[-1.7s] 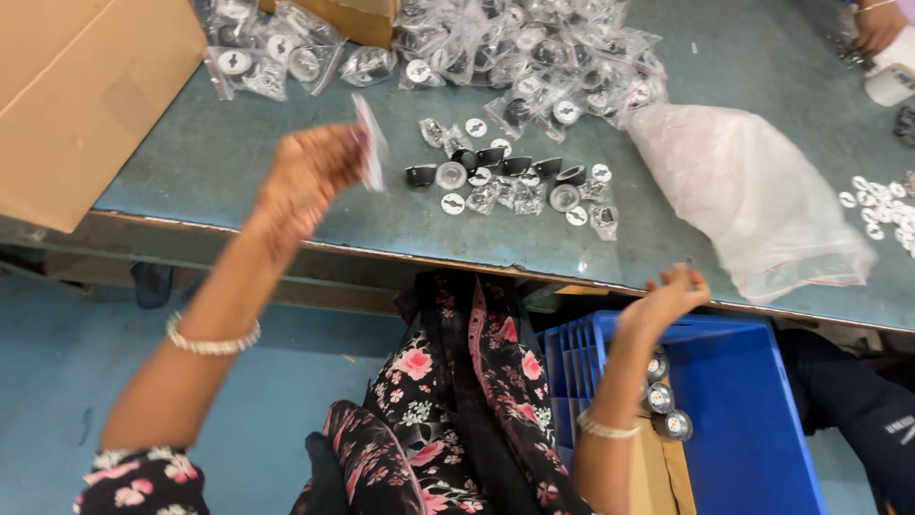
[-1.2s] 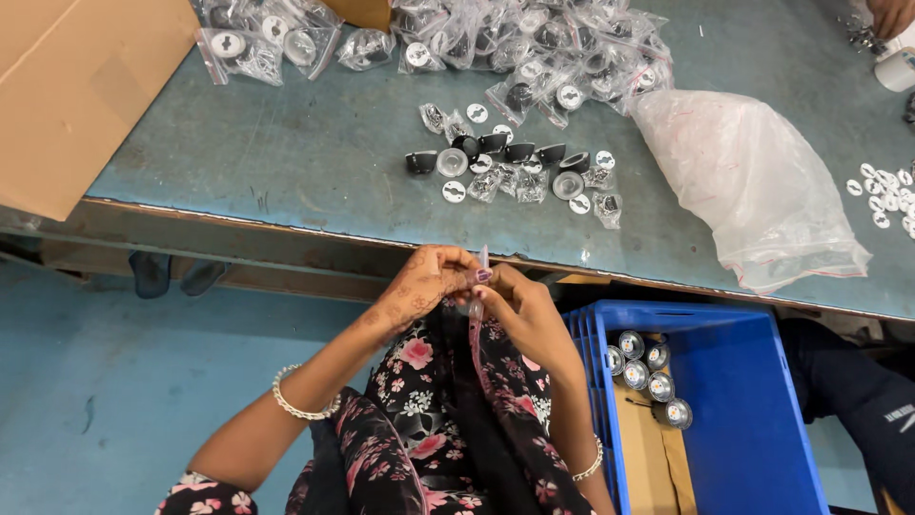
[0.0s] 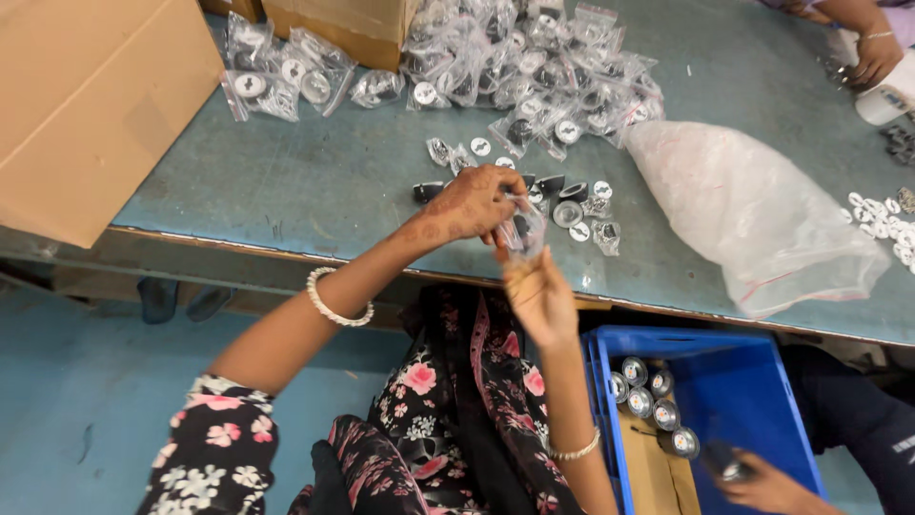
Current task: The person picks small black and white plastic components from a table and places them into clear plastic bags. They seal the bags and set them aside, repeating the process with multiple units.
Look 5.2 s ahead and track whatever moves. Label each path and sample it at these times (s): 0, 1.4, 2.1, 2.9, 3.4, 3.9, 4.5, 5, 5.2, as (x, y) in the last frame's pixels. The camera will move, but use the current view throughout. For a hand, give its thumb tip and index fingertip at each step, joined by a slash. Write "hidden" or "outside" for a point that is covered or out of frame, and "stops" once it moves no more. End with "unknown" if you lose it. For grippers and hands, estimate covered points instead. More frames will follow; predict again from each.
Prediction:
small clear zip bag: (522, 232) (562, 118) (607, 295) (538, 349) (509, 368) (485, 385) (468, 391) (473, 405) (470, 407)
small clear zip bag: (377, 89) (377, 89) (384, 69) (518, 282) (461, 304) (456, 331) (442, 346) (455, 354) (453, 345)
left hand: (509, 206)/(516, 206) (477, 175)/(471, 148) (411, 74)/(405, 68) (465, 280)/(472, 271) (446, 313)/(443, 317) (442, 332)/(438, 338) (419, 318)/(425, 324) (444, 338)/(431, 350) (433, 309)/(426, 329)
right hand: (542, 248)/(520, 243) (625, 125)/(624, 123) (622, 267)/(615, 257) (503, 297)/(505, 282) (474, 302)/(483, 301) (449, 318)/(448, 334) (457, 328)/(456, 347) (460, 334)/(460, 357) (467, 337)/(464, 361)

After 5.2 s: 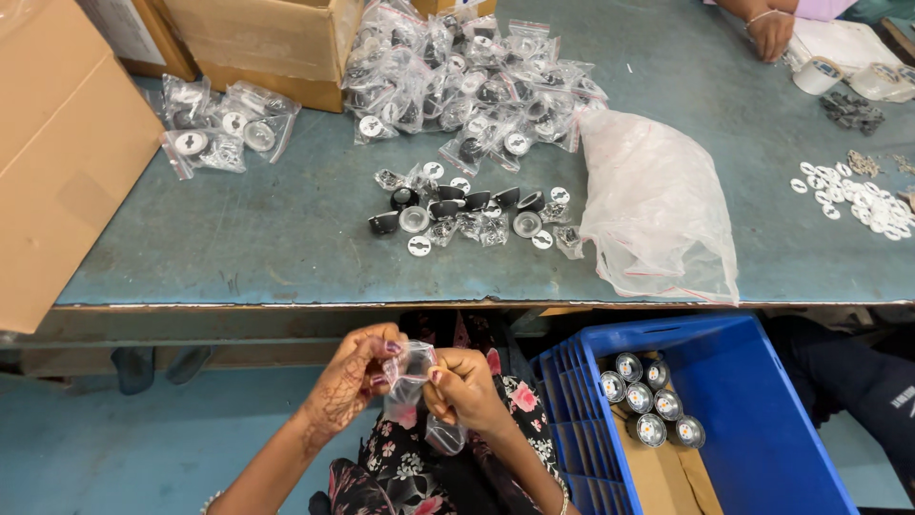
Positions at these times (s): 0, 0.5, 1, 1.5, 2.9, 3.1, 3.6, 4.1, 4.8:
small clear zip bag: (446, 435) (471, 412) (487, 280) hidden (461, 288) (429, 330) (436, 403) (439, 416) (423, 396)
small clear zip bag: (407, 378) (427, 336) (456, 188) (420, 167) (447, 282) (408, 332) (421, 402) (428, 414) (412, 405)
small clear zip bag: (260, 129) (260, 129) (260, 129) (260, 129) (285, 133) (351, 233) (407, 340) (408, 350) (429, 294)
left hand: (396, 343)/(392, 364) (423, 322)/(416, 301) (422, 185)/(423, 180) (316, 165)/(320, 155) (256, 132)/(268, 130) (351, 240)/(356, 240) (411, 344)/(406, 351) (407, 350)/(396, 362) (412, 284)/(386, 288)
right hand: (434, 365)/(435, 389) (449, 347)/(454, 358) (497, 200)/(483, 215) (434, 139)/(440, 137) (458, 228)/(456, 229) (399, 254)/(398, 268) (417, 330)/(417, 357) (428, 338)/(433, 366) (440, 315)/(402, 324)

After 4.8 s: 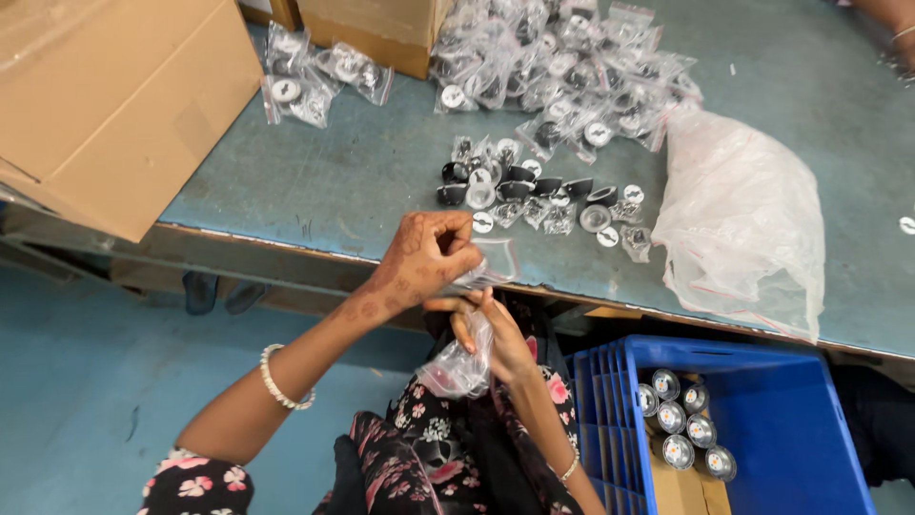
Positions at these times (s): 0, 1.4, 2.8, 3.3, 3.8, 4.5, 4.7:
small clear zip bag: (483, 266) (499, 135) hidden hidden hidden hidden hidden
small clear zip bag: (296, 99) (296, 99) (292, 102) (278, 114) (497, 369) (525, 380) (521, 363)
left hand: (470, 253)/(444, 252) (449, 158)/(451, 146) (263, 100)/(248, 106) (245, 170)/(240, 169) (458, 379)/(456, 381) (490, 376)/(486, 386) (484, 368)/(474, 377)
right hand: (490, 290)/(451, 291) (510, 83)/(525, 97) (523, 403)/(525, 386) (586, 369)/(579, 374) (488, 378)/(488, 387) (510, 384)/(511, 405) (504, 385)/(509, 402)

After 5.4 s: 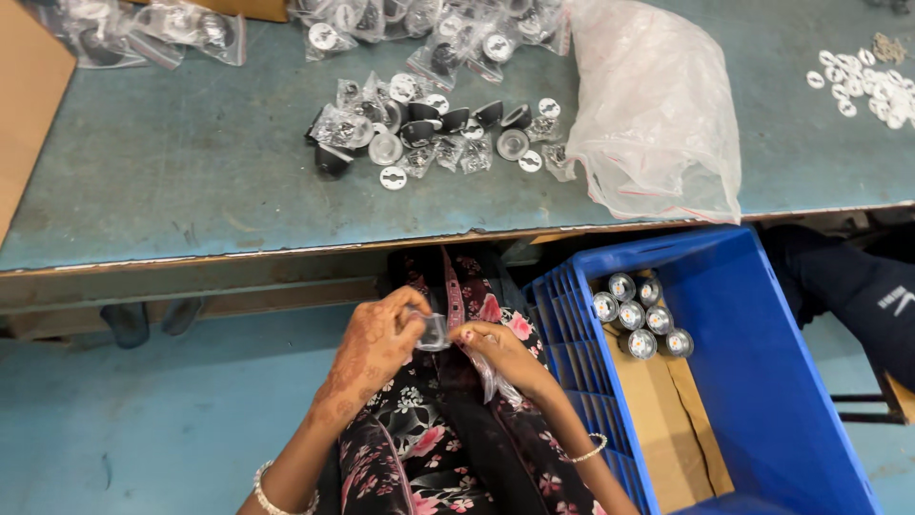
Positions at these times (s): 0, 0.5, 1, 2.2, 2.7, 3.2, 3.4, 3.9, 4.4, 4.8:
small clear zip bag: (430, 330) (451, 217) (370, 98) (351, 101) (359, 83) (353, 96) (361, 78) (405, 112) (416, 117) (419, 86)
left hand: (419, 322)/(426, 315) (408, 196)/(423, 185) (316, 139)/(297, 117) (331, 138)/(307, 118) (328, 139)/(305, 120) (326, 139)/(305, 121) (325, 140)/(304, 124) (325, 142)/(305, 124) (322, 140)/(305, 125) (313, 140)/(293, 126)
right hand: (468, 338)/(454, 343) (493, 222)/(476, 226) (390, 58)/(403, 70) (358, 51)/(385, 64) (374, 32)/(392, 46) (387, 68)/(384, 60) (398, 52)/(381, 28) (401, 96)/(403, 86) (417, 83)/(407, 80) (420, 69)/(425, 59)

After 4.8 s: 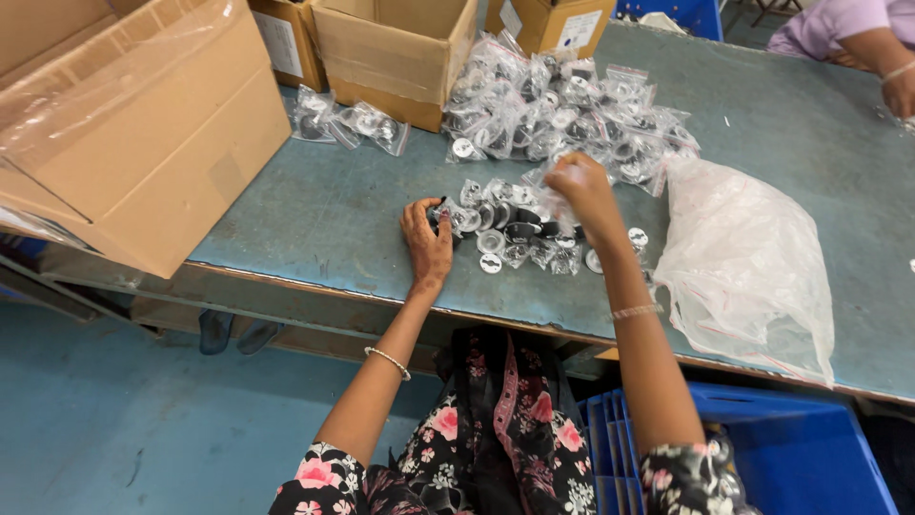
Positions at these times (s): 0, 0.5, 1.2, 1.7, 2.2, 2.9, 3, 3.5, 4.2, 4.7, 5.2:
small clear zip bag: (550, 195) (611, 397) (551, 399) (520, 407) (509, 411) (528, 401) (523, 401) hidden hidden hidden hidden
small clear zip bag: (373, 127) (377, 117) (447, 214) (496, 339) (492, 351) (494, 346) (506, 339) (510, 178) (480, 164) (480, 162) (501, 153)
left hand: (446, 216)/(435, 203) (414, 145)/(400, 125) (414, 198)/(421, 198) (488, 358)/(487, 357) (477, 355)/(463, 358) (490, 336)/(496, 327) (499, 325)/(510, 316) (472, 160)/(474, 158) (469, 182)/(467, 170) (463, 180)/(463, 172) (453, 172)/(458, 162)
right hand: (548, 181)/(553, 175) (614, 365)/(604, 357) (539, 348)/(533, 360) (496, 346)/(493, 366) (496, 358)/(492, 380) (513, 355)/(494, 352) (515, 352)/(493, 346) (547, 164)/(547, 182) (492, 151)/(499, 141) (500, 149)/(499, 143) (518, 130)/(519, 126)

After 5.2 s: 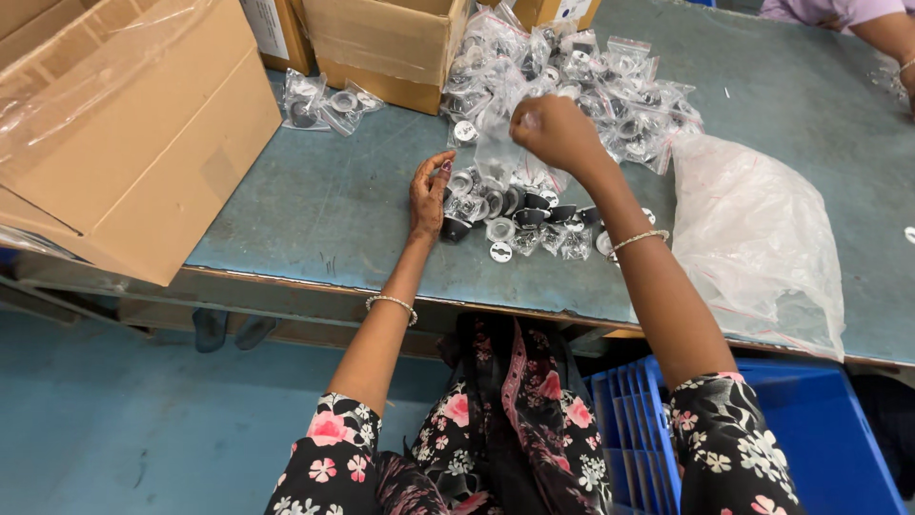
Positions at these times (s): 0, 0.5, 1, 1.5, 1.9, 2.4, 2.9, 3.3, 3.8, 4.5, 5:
small clear zip bag: (503, 149) (522, 152) (559, 287) (617, 311) (679, 361) (735, 291) hidden hidden hidden hidden hidden
large translucent white plastic bag: (755, 243) (755, 243) (755, 243) (755, 243) (755, 243) (755, 243) (753, 237) (764, 246) (792, 197) (519, 207) (326, 214)
left hand: (449, 167)/(453, 156) (443, 168)/(447, 160) (556, 303)/(547, 237) (599, 309)/(618, 292) (650, 341)/(675, 347) (743, 325)/(691, 254) (726, 270)/(714, 256) (742, 265)/(731, 252) (691, 206)/(694, 198) (483, 204)/(459, 185) (400, 197)/(374, 176)
right hand: (520, 123)/(520, 119) (552, 131)/(553, 126) (575, 261)/(563, 258) (611, 331)/(622, 287) (693, 378)/(680, 338) (732, 282)/(729, 273) (688, 195)/(686, 174) (702, 177)/(697, 155) (861, 398)/(835, 357) outside (742, 326)/(730, 315)

